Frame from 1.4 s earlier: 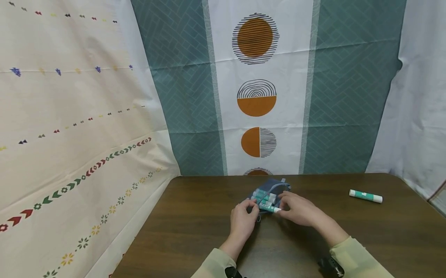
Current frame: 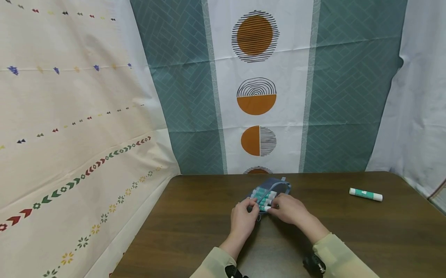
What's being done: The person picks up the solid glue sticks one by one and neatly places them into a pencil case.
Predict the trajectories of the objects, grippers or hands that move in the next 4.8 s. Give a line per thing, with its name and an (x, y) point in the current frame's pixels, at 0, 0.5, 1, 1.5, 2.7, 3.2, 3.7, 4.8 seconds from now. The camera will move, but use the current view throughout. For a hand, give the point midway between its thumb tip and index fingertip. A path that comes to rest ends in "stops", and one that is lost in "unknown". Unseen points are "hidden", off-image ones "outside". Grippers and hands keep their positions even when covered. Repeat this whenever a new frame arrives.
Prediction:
right hand: (269, 212) (267, 213) (269, 213) (274, 207) (303, 194) (318, 191) (332, 191) (363, 192)

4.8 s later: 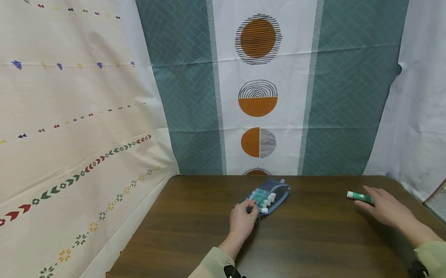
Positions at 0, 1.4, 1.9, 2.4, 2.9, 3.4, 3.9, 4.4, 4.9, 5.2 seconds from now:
green and white glue stick: (363, 198) (363, 196) (362, 196) (361, 196) (345, 190) (326, 187) (311, 188) (300, 190) (296, 191) (289, 190)
right hand: (360, 195) (373, 203) unknown

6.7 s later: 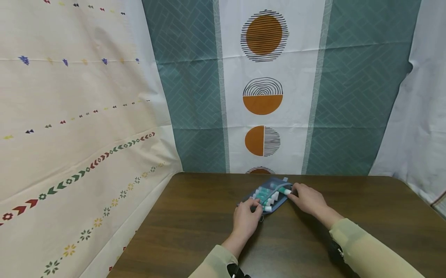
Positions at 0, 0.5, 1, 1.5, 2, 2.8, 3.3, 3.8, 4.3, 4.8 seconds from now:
right hand: (289, 197) (287, 196) (288, 195) (287, 194) (286, 194) (284, 195) (283, 200) (277, 215) (273, 217) unknown

